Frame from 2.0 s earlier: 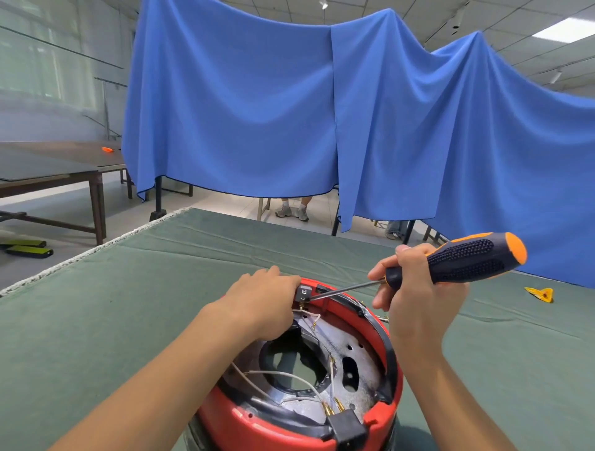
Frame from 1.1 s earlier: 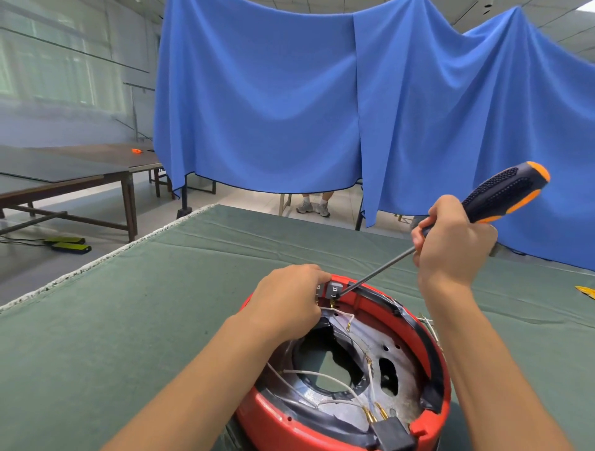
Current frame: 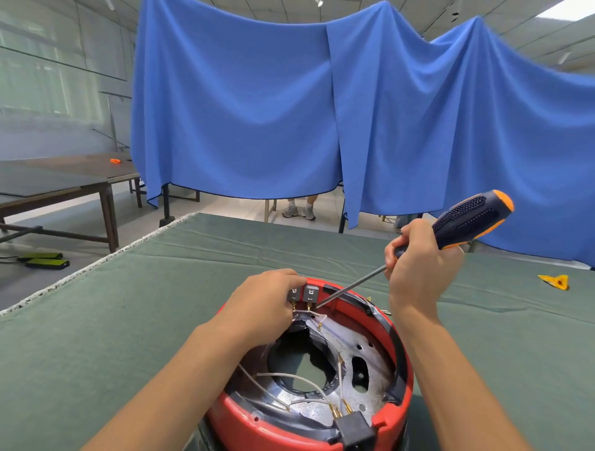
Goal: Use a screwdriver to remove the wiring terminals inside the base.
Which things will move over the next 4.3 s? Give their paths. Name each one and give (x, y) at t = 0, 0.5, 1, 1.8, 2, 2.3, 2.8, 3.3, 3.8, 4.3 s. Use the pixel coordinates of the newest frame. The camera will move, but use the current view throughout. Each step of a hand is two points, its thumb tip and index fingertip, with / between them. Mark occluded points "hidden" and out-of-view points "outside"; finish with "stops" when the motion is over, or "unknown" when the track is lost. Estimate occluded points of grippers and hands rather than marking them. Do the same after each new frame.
black and orange screwdriver: (441, 232) (439, 236) (440, 240) (442, 225) (442, 227) (439, 223) (442, 229) (440, 234) (427, 209) (443, 230)
right hand: (404, 228)/(410, 249) (400, 228)/(402, 248) (403, 232)/(407, 249) (409, 221)/(413, 237) (409, 223)/(415, 236) (406, 221)/(416, 234) (408, 223)/(412, 239) (404, 226)/(403, 243) (398, 212)/(402, 222) (411, 222)/(415, 239)

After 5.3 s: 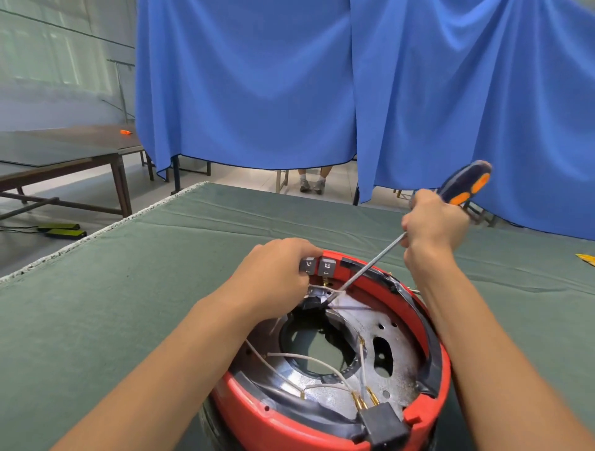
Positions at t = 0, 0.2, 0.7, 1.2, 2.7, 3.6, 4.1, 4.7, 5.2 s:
black and orange screwdriver: (444, 194) (462, 188) (513, 184) (483, 196) (455, 177) (450, 181) (433, 156) (486, 179) (490, 187)
round red appliance base: (329, 363) (324, 362) (322, 362) (322, 354) (328, 354) (326, 353) (336, 352) (330, 353) (324, 361)
left hand: (296, 268)/(326, 246) (296, 269)/(326, 248) (288, 286)/(314, 238) (284, 286)/(315, 238) (290, 286)/(309, 235) (289, 283)/(313, 234) (294, 286)/(313, 235) (285, 269)/(294, 241) (290, 274)/(317, 263)
right hand: (417, 195)/(423, 204) (430, 189)/(437, 198) (471, 169)/(469, 198) (446, 183)/(427, 199) (431, 173)/(424, 183) (419, 176)/(416, 199) (407, 166)/(411, 177) (448, 169)/(453, 192) (446, 173)/(431, 200)

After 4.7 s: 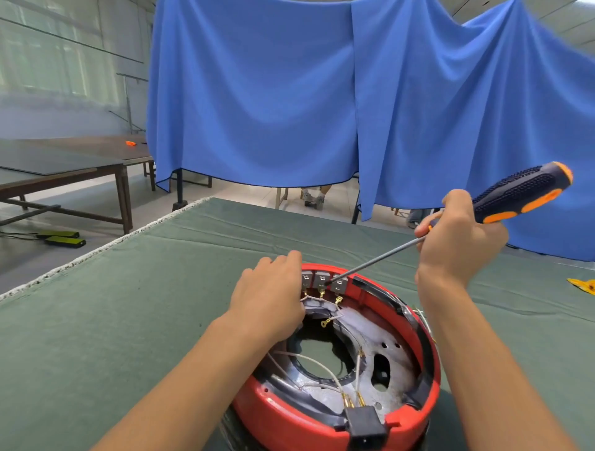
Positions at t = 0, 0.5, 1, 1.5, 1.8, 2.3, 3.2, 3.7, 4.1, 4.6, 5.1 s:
black and orange screwdriver: (479, 210) (481, 220) (495, 235) (489, 234) (474, 229) (474, 216) (475, 217) (475, 215) (455, 214) (498, 211) (484, 220)
left hand: (291, 286)/(301, 259) (297, 291)/(322, 280) (306, 302)/(310, 258) (316, 298)/(321, 254) (314, 297)/(323, 262) (313, 302)/(327, 261) (311, 296)/(327, 255) (311, 294)/(325, 263) (309, 292)/(325, 263) (296, 294)/(297, 266) (314, 300)/(316, 248)
right hand: (445, 199)/(449, 221) (443, 204)/(430, 229) (464, 215)/(463, 240) (457, 215)/(447, 235) (445, 212)/(444, 235) (450, 211)/(429, 222) (447, 207)/(459, 229) (443, 209)/(443, 227) (429, 212)/(433, 225) (458, 200)/(464, 224) (450, 208)/(450, 229)

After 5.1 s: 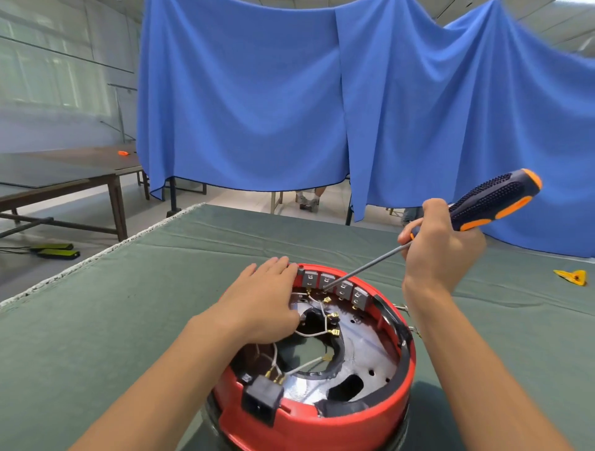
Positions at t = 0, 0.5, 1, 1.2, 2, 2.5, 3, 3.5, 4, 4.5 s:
black and orange screwdriver: (456, 216) (447, 226) (433, 228) (438, 221) (437, 214) (433, 218) (436, 207) (436, 210) (437, 217) (437, 216)
left hand: (301, 301)/(301, 250) (293, 291)/(304, 267) (306, 298)/(306, 269) (301, 296)/(305, 257) (299, 292)/(304, 255) (304, 302)/(317, 259) (302, 301)/(315, 260) (303, 300)/(313, 258) (304, 298)/(304, 272) (302, 299)/(300, 290)
right hand: (424, 206)/(424, 226) (418, 204)/(404, 222) (406, 209)/(386, 226) (413, 213)/(396, 230) (413, 207)/(414, 221) (408, 209)/(411, 230) (412, 205)/(417, 219) (409, 204)/(409, 217) (412, 208)/(417, 228) (408, 211)/(412, 224)

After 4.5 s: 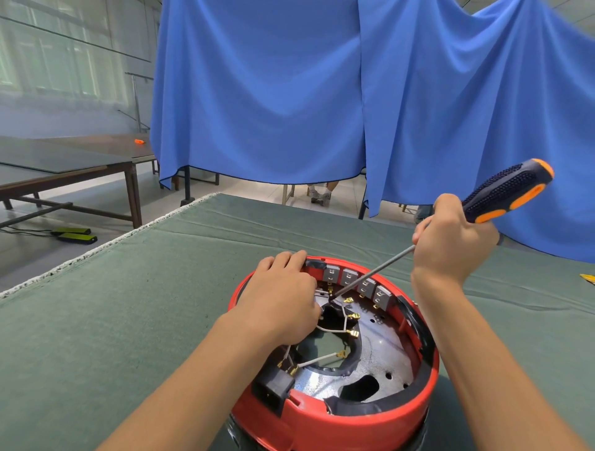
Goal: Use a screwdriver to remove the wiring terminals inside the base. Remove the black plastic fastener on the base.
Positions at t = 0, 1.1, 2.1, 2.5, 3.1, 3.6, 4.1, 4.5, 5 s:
black and orange screwdriver: (469, 210) (400, 229) (357, 242) (383, 236) (400, 241) (429, 221) (429, 214) (463, 220) (463, 209)
round red appliance base: (333, 358) (328, 357) (328, 357) (328, 357) (328, 357) (330, 348) (335, 334) (347, 322) (346, 353)
white wires with brass terminals: (327, 330) (348, 287) (316, 255) (333, 257) (330, 270) (323, 323) stops
left hand: (320, 291)/(318, 282) (335, 279)/(338, 288) (306, 256)/(304, 264) (322, 250)/(322, 266) (293, 259)/(299, 266) (294, 290)/(290, 292) (266, 278)/(261, 271) (291, 251)/(288, 251) (269, 278)/(305, 260)
right hand: (438, 205)/(441, 218) (362, 229)/(369, 231) (320, 245)/(327, 224) (348, 234)/(352, 234) (370, 260)/(359, 238) (393, 197)/(390, 215) (386, 206)/(390, 211) (462, 176)/(421, 198) (436, 184)/(438, 201)

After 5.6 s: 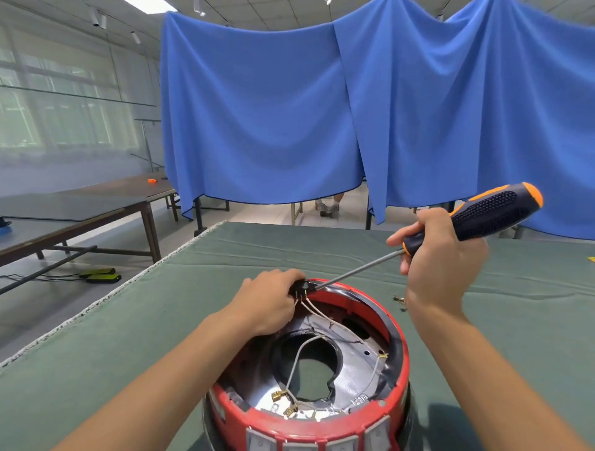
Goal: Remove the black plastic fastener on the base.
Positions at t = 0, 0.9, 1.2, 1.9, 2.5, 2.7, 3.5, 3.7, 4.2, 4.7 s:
black and orange screwdriver: (428, 238) (443, 274) (430, 283) (387, 249) (397, 246) (400, 258) (359, 267) (352, 275) (398, 325) (399, 330)
round red appliance base: (307, 376) (304, 368) (305, 369) (306, 370) (308, 370) (307, 371) (308, 356) (307, 363) (305, 339) (302, 339)
left hand: (284, 293)/(306, 271) (292, 282)/(311, 268) (292, 282)/(312, 271) (291, 283)/(311, 270) (286, 284)/(310, 271) (285, 284)/(306, 270) (275, 281)/(285, 269) (294, 296)/(301, 269) (291, 274)/(308, 271) (307, 277)/(317, 267)
right hand: (419, 217)/(402, 233) (441, 254)/(433, 268) (433, 263)/(421, 276) (373, 229)/(374, 248) (412, 207)/(392, 232) (417, 226)/(404, 243) (346, 267)/(364, 261) (349, 281)/(355, 267) (390, 319)/(397, 329) (393, 317)/(410, 339)

